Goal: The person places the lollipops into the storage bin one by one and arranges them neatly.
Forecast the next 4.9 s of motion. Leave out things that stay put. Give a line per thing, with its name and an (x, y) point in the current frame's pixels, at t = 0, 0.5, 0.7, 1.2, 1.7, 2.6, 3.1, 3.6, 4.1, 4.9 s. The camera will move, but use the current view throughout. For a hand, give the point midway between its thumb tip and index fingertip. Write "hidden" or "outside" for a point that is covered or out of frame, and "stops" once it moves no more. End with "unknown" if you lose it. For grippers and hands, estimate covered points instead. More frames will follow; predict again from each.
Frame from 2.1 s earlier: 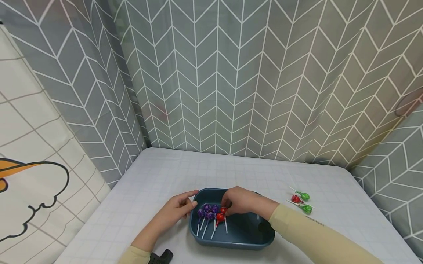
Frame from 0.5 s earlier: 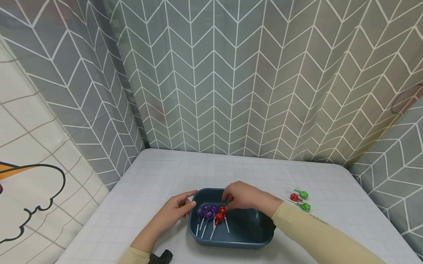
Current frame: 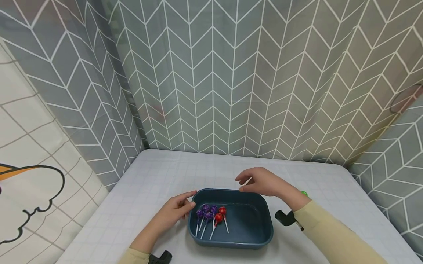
red lollipop: (295, 198) (295, 198) (295, 198) (295, 198) (295, 198) (295, 195) (294, 192) (288, 182) (285, 183) (274, 189)
right hand: (237, 187) (264, 181) (274, 181) (288, 185) (295, 191) (293, 199) (291, 195) (284, 185) (281, 184) (271, 190)

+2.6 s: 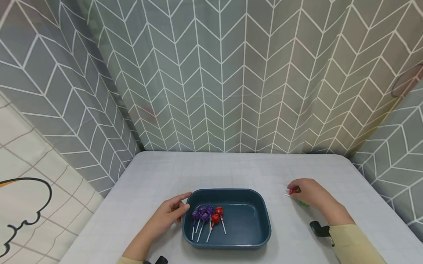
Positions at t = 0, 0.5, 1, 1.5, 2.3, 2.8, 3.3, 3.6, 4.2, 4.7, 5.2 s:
red lollipop: (293, 191) (291, 188) (284, 179) (280, 180) (269, 187) (258, 189) (244, 195) (236, 201) (230, 212) (227, 216) (226, 216)
right hand: (291, 195) (288, 192) (280, 182) (276, 181) (266, 188) (255, 190) (241, 197) (234, 204) (227, 216) (225, 221) (223, 221)

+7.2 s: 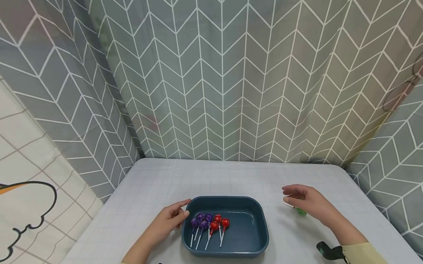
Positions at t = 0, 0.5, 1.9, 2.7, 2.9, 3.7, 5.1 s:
green lollipop: (300, 211) (300, 211) (301, 210) (304, 207) (306, 206) (297, 203) (240, 217)
right hand: (283, 196) (302, 204) (302, 212) (304, 204) (304, 203) (295, 202) (238, 217)

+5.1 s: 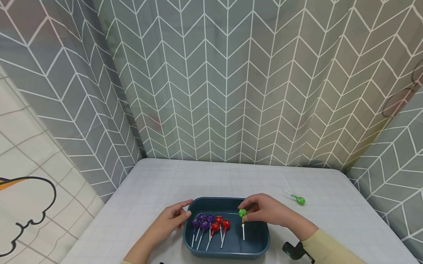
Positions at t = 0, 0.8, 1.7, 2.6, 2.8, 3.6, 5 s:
green lollipop: (243, 215) (233, 215) (229, 215) stops
right hand: (240, 216) (231, 219) (226, 220) (232, 210) (240, 202) (287, 191) (296, 202)

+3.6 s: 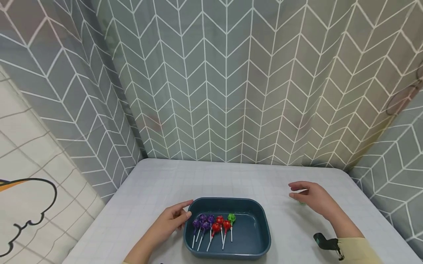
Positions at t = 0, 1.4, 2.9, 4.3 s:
green lollipop: hidden (301, 200) (290, 191) (263, 197)
right hand: (290, 193) (299, 204) (288, 191) (260, 198)

